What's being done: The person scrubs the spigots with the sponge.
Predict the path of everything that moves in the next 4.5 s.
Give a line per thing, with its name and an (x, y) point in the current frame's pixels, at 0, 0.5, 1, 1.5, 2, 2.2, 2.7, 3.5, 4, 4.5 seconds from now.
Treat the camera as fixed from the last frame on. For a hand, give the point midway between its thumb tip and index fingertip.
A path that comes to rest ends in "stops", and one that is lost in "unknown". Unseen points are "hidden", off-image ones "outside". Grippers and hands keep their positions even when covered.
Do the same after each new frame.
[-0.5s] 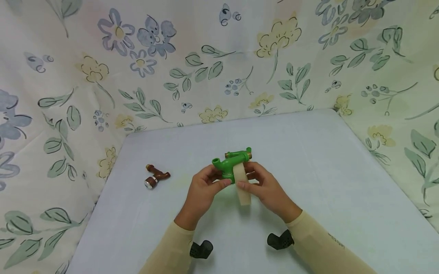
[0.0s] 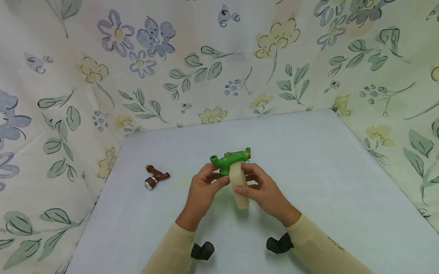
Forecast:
beige sponge: (239, 185) (241, 186) (241, 186) (237, 187) (242, 176) (242, 177) (235, 184) (238, 185) (236, 181) (238, 179)
left hand: (228, 172) (227, 176) (226, 175) (226, 171) (227, 175) (227, 174) (225, 170) (227, 171) (221, 166) (218, 162)
right hand: (236, 178) (238, 174) (237, 175) (235, 180) (239, 170) (238, 170) (233, 178) (235, 176) stops

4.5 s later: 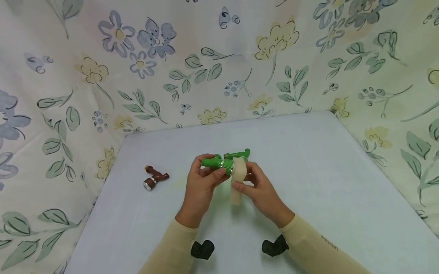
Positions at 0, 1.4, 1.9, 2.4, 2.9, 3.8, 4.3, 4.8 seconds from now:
beige sponge: (238, 180) (238, 180) (237, 176) (235, 179) (233, 179) (259, 176) (265, 177) (275, 177)
green spigot: (217, 163) (216, 169) (214, 169) (214, 164) (216, 160) (181, 164) stops
left hand: (218, 163) (218, 168) (218, 168) (216, 164) (217, 157) (180, 166) (185, 160) (229, 142)
right hand: (235, 174) (236, 176) (235, 170) (233, 174) (231, 173) (259, 170) (264, 171) (275, 172)

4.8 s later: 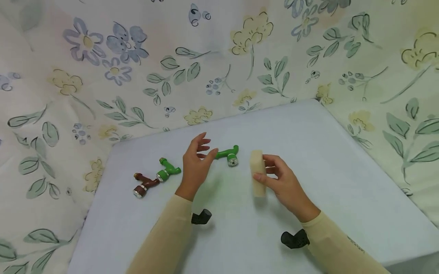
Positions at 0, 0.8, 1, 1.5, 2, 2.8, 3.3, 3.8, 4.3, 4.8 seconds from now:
beige sponge: (258, 173) (263, 173) (263, 172) (259, 176) (232, 181) (228, 174) (229, 173) (224, 183) (224, 180) (227, 174)
green spigot: (229, 155) (231, 154) (231, 154) (227, 162) (219, 158) (214, 172) stops
left hand: (211, 142) (231, 155) (230, 155) (221, 154) (217, 158) (210, 165) stops
right hand: (258, 167) (263, 166) (263, 167) (258, 170) (229, 175) (224, 168) (227, 167) (221, 178) (221, 174) (224, 167)

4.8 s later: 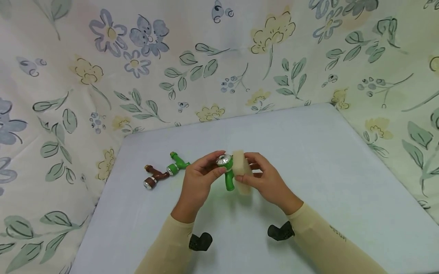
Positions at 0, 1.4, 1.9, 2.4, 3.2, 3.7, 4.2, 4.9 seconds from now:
beige sponge: (241, 172) (241, 174) (243, 170) (238, 178) (240, 176) (242, 173) (236, 182) (244, 173)
green spigot: (228, 170) (227, 170) (227, 171) (224, 169) (226, 172) (226, 172) (221, 164) (226, 164)
right hand: (240, 165) (237, 169) (240, 165) (235, 172) (237, 169) (239, 168) (233, 177) (242, 167)

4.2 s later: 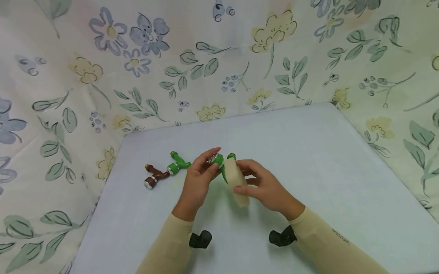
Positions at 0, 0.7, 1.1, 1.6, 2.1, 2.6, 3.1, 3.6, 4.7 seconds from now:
beige sponge: (237, 182) (245, 173) (250, 166) (245, 171) (244, 176) (244, 174) (245, 171) (249, 168) (245, 173)
green spigot: (222, 164) (227, 164) (231, 167) (229, 164) (225, 162) (223, 160) (230, 165) stops
left hand: (217, 157) (217, 162) (221, 166) (220, 164) (218, 161) (216, 162) (220, 165) (223, 164) (224, 168)
right hand: (234, 177) (243, 167) (248, 160) (243, 166) (242, 170) (242, 169) (243, 166) (247, 163) (245, 166)

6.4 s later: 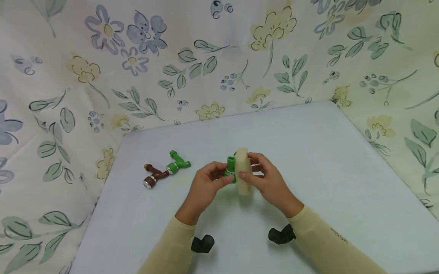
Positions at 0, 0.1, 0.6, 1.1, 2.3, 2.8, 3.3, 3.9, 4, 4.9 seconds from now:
beige sponge: (243, 170) (242, 171) (239, 173) (246, 169) (240, 174) (247, 170) (243, 173) (235, 181) (235, 181) (240, 180)
green spigot: (231, 168) (231, 168) (229, 166) (233, 170) (229, 166) (234, 170) (231, 167) (224, 154) (224, 155) (227, 157)
left hand: (231, 173) (231, 173) (232, 174) (232, 176) (231, 175) (233, 177) (233, 175) (226, 165) (226, 166) (229, 169)
right hand: (242, 164) (241, 165) (239, 166) (246, 161) (239, 168) (246, 163) (241, 167) (235, 174) (234, 174) (238, 175)

